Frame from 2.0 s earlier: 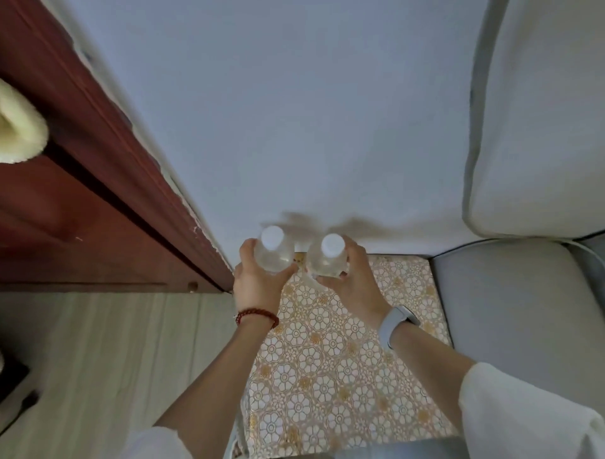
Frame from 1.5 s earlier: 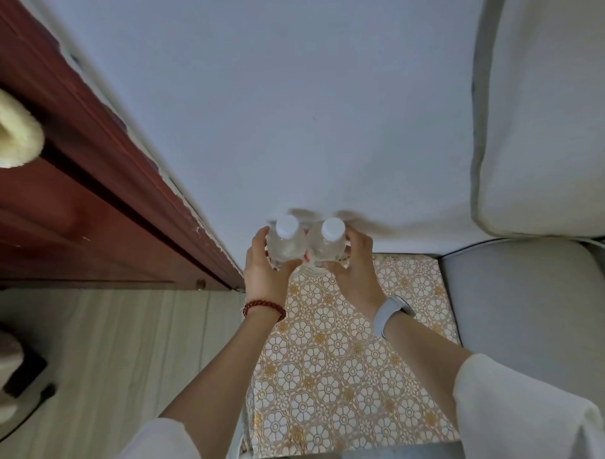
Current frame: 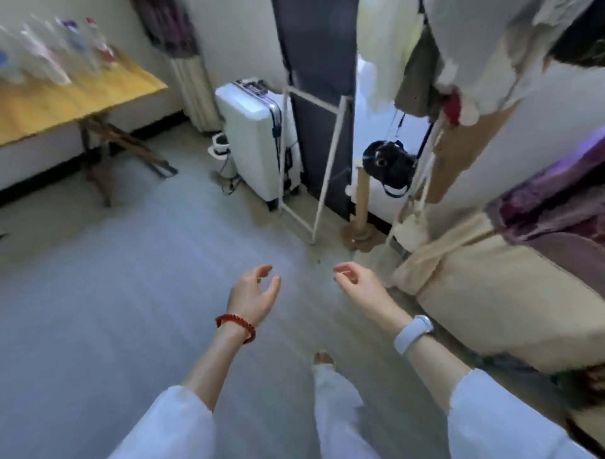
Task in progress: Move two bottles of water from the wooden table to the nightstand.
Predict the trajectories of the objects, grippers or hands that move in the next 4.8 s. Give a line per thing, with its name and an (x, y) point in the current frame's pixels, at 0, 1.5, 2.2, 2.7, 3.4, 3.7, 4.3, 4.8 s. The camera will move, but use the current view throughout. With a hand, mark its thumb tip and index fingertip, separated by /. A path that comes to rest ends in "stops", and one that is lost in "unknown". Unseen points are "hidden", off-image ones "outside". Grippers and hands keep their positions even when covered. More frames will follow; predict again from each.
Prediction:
clear water bottle with white cap: hidden (8, 12) (23, 42) (2, 29) (80, 30) (127, 54) (240, 144) outside
clear water bottle with white cap: hidden (20, 3) (33, 28) (23, 26) (81, 28) (111, 50) (202, 173) outside
left hand: (280, 277)/(273, 268) (21, 31)/(14, 31) (38, 52)/(24, 48) (15, 35)/(5, 38) (91, 29)/(105, 34) (137, 58)/(156, 54) (244, 157)/(287, 166) outside
right hand: (339, 276)/(334, 272) (58, 30)/(58, 33) (45, 44)/(50, 32) (37, 43)/(43, 35) (107, 46)/(125, 41) (139, 70)/(159, 70) (230, 198)/(243, 216) outside

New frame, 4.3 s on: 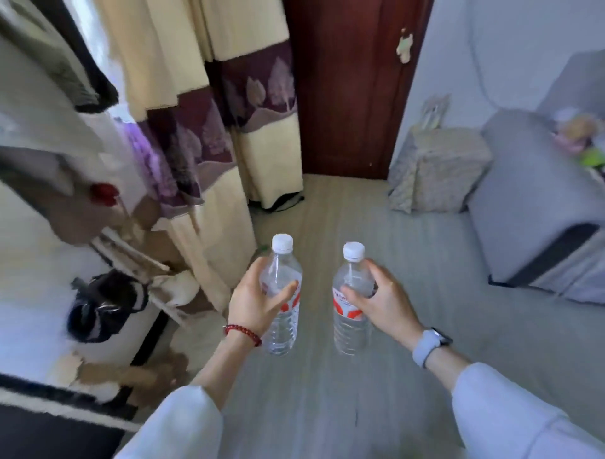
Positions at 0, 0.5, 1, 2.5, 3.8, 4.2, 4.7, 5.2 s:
clear water bottle with white cap: (281, 295) (431, 148) (445, 94) (464, 102) (463, 93) stops
clear water bottle with white cap: (352, 298) (474, 152) (480, 94) (481, 92) (471, 95) (475, 88) hidden hidden
left hand: (298, 281)/(273, 258) (434, 150)/(416, 141) (449, 98)/(437, 93) (463, 113)/(455, 106) (457, 106)/(456, 96) (443, 99)/(437, 98) (378, 109)/(369, 110) (368, 212)/(360, 223)
right hand: (341, 289)/(351, 265) (461, 160)/(470, 156) (474, 100)/(480, 99) (471, 110)/(480, 98) (464, 104)/(474, 107) (459, 97)/(455, 101) (390, 94)/(384, 98) (344, 179)/(335, 187)

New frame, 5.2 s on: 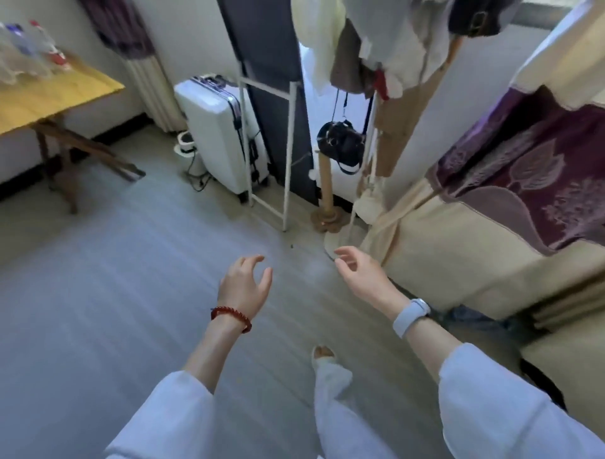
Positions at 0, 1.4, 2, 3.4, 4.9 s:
clear water bottle with white cap: hidden outside outside outside (237, 147)
clear water bottle with white cap: hidden outside outside outside (196, 167)
left hand: (270, 268)/(264, 257) (11, 62)/(10, 64) outside outside (224, 145)/(256, 144)
right hand: (339, 262)/(336, 255) (45, 52)/(47, 55) outside outside (198, 156)/(206, 178)

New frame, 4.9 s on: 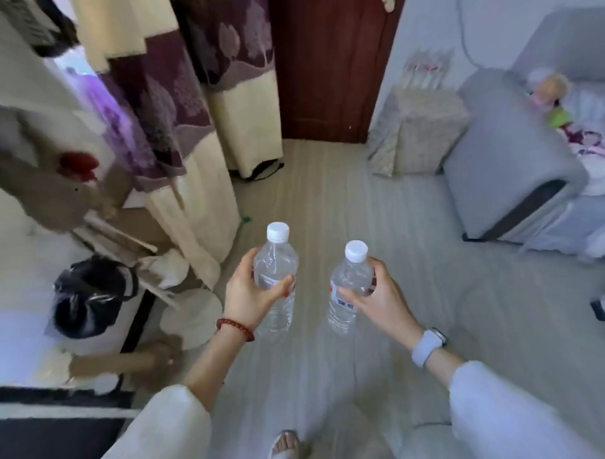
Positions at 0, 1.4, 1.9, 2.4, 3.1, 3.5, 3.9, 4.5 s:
clear water bottle with white cap: (275, 279) (431, 49) (420, 65) (418, 67) (418, 64) (423, 62) (423, 62) hidden
clear water bottle with white cap: (349, 287) (459, 49) (438, 62) (431, 60) (432, 56) (434, 54) hidden hidden
left hand: (298, 272)/(268, 246) (439, 48)/(430, 42) (422, 68)/(418, 63) (417, 72)/(416, 63) (420, 69)/(412, 61) (411, 59)/(404, 58) (375, 61)/(364, 61) (410, 222)/(405, 237)
right hand: (339, 286)/(357, 258) (452, 53)/(461, 50) (434, 69)/(435, 64) (428, 68)/(428, 62) (427, 67)/(431, 59) (428, 64)/(424, 68) (389, 50)/(384, 54) (371, 182)/(362, 192)

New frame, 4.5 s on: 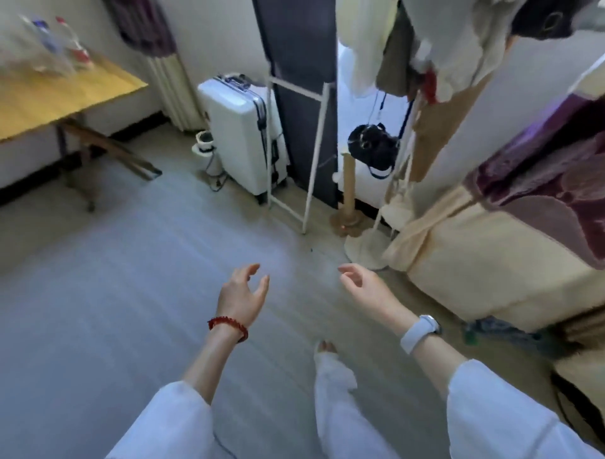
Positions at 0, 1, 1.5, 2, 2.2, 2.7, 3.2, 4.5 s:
clear water bottle with white cap: hidden (33, 45) (33, 45) (33, 45) (33, 45) (31, 44) outside (241, 109)
water bottle with red cap and red label: (74, 44) (74, 44) (74, 44) (74, 44) (74, 44) (71, 44) outside (225, 143)
left hand: (263, 273)/(256, 263) (35, 73)/(34, 75) (20, 43)/(19, 45) (9, 23)/(2, 21) (24, 30)/(10, 25) (34, 38)/(19, 32) outside (242, 93)/(266, 86)
right hand: (336, 271)/(333, 265) (75, 66)/(76, 70) (59, 34)/(61, 39) (49, 16)/(54, 15) (50, 25)/(57, 21) (58, 34)/(63, 28) outside (222, 114)/(232, 123)

